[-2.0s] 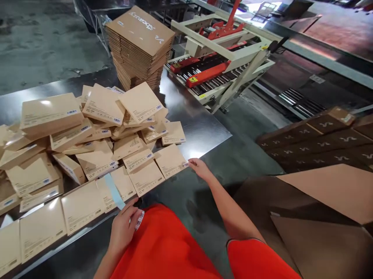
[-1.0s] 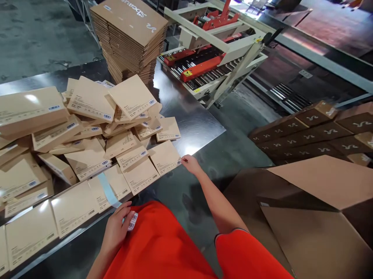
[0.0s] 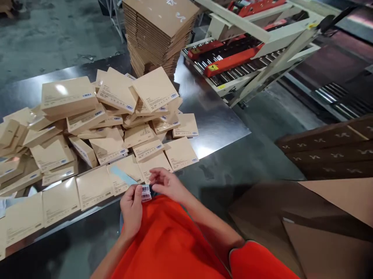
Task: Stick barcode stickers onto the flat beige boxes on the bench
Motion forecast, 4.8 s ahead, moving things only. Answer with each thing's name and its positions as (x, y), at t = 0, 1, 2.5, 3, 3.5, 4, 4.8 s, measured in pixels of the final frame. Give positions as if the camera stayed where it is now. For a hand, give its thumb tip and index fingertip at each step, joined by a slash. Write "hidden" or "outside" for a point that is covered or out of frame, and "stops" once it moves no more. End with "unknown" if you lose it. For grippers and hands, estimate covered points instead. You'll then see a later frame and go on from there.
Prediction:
strip of barcode stickers: (144, 192) (146, 196) (140, 203) (150, 201) (152, 197) stops
barcode sticker: hidden (146, 190) (169, 171) stops
left hand: (140, 186)/(143, 194) (146, 193)/(143, 206) (140, 198)/(142, 204) (156, 191)/(154, 198) stops
right hand: (156, 179)/(154, 171) (150, 187)/(152, 190) (172, 171)/(172, 174) stops

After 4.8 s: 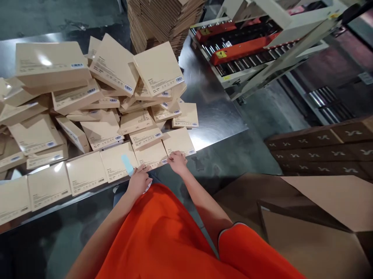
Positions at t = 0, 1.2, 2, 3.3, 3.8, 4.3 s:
strip of barcode stickers: (147, 184) (135, 180) (126, 191) (124, 191) stops
barcode sticker: hidden hidden (126, 186) (134, 168) stops
left hand: (150, 179)/(148, 185) (131, 174)/(135, 176) (124, 189)/(125, 198) (124, 186)/(124, 195) stops
right hand: (168, 160)/(169, 163) (150, 168)/(151, 165) (129, 186)/(131, 190) (136, 167)/(137, 169) (134, 169)/(137, 168) (138, 165)/(139, 166)

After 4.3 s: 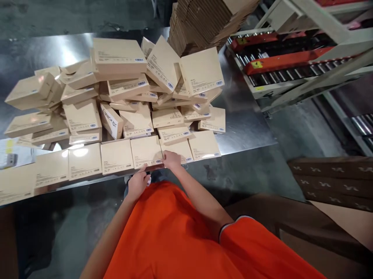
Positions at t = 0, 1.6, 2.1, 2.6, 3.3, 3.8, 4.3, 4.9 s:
strip of barcode stickers: (147, 179) (116, 180) (115, 180) (112, 178) (87, 180) (84, 188) (85, 186) (85, 185)
barcode sticker: hidden hidden hidden hidden (89, 176) (95, 170) (99, 169) (100, 168)
left hand: (148, 175)/(146, 183) (117, 175)/(114, 182) (116, 175)/(116, 180) (112, 173)/(115, 173) (87, 179)/(89, 182) (85, 179)/(83, 189) (88, 179)/(83, 190) (88, 179)/(83, 189)
right hand: (162, 159)/(163, 159) (131, 164)/(132, 166) (133, 164)/(133, 167) (132, 162)/(133, 161) (87, 178)/(93, 176) (95, 171)/(96, 173) (101, 167)/(102, 170) (99, 167)/(103, 166)

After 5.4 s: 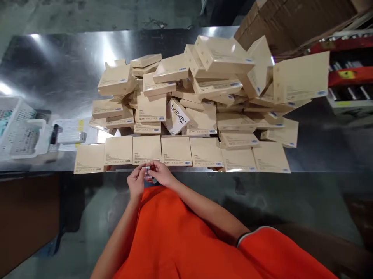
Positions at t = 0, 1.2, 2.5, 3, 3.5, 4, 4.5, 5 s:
strip of barcode stickers: (147, 173) (116, 172) (111, 169) (112, 167) (118, 177) (97, 172) (88, 178) (88, 177)
barcode sticker: (147, 167) (132, 159) stops
left hand: (143, 167)/(145, 166) (118, 167)/(114, 174) (112, 162)/(116, 165) unknown
right hand: (148, 169)/(147, 166) (131, 158)/(131, 160) (131, 157)/(130, 155) (115, 168)/(115, 166) (118, 179)/(122, 179) (97, 170)/(100, 173) (104, 164)/(103, 166) (102, 164)/(102, 167)

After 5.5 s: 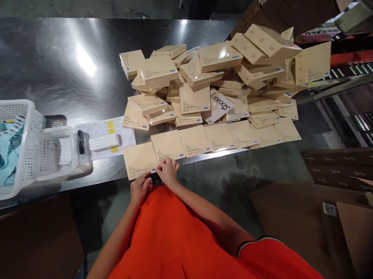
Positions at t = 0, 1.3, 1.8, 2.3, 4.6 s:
strip of barcode stickers: (149, 184) hidden (136, 171) hidden (230, 154)
flat beige box: (266, 136) (266, 136) (266, 136) (266, 136) (301, 139)
flat beige box: (244, 134) (244, 134) (244, 134) (244, 134) (252, 141)
flat beige box: (220, 137) (220, 137) (220, 137) (220, 137) (216, 146)
flat beige box: (195, 141) (196, 140) (201, 141) (235, 25) (245, 41)
flat beige box: (168, 146) (166, 149) (166, 152) (177, 50) (141, 70)
flat beige box: (140, 160) hidden (141, 162) (141, 81) (169, 57)
barcode sticker: (154, 170) hidden (156, 170) (181, 95) hidden
right hand: (157, 167)/(158, 170) (183, 158)/(176, 147) (192, 159)/(183, 151) (240, 75)/(241, 48) (265, 147)/(263, 151)

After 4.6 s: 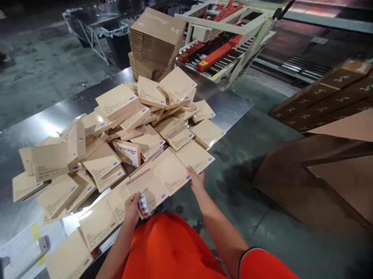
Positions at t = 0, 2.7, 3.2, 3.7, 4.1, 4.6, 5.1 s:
strip of barcode stickers: (143, 206) hidden hidden hidden (143, 216) (155, 216) (158, 208)
flat beige box: (208, 133) (216, 136) (159, 76) stops
flat beige box: (195, 157) (184, 85) stops
flat beige box: (170, 170) (150, 96) stops
flat beige box: (147, 190) (117, 98) stops
right hand: (188, 167)/(194, 168) (222, 140)/(224, 145) (178, 104)/(178, 100) (182, 143)/(176, 139) (176, 152)/(170, 145) (166, 166)/(163, 156) (167, 168)/(163, 157)

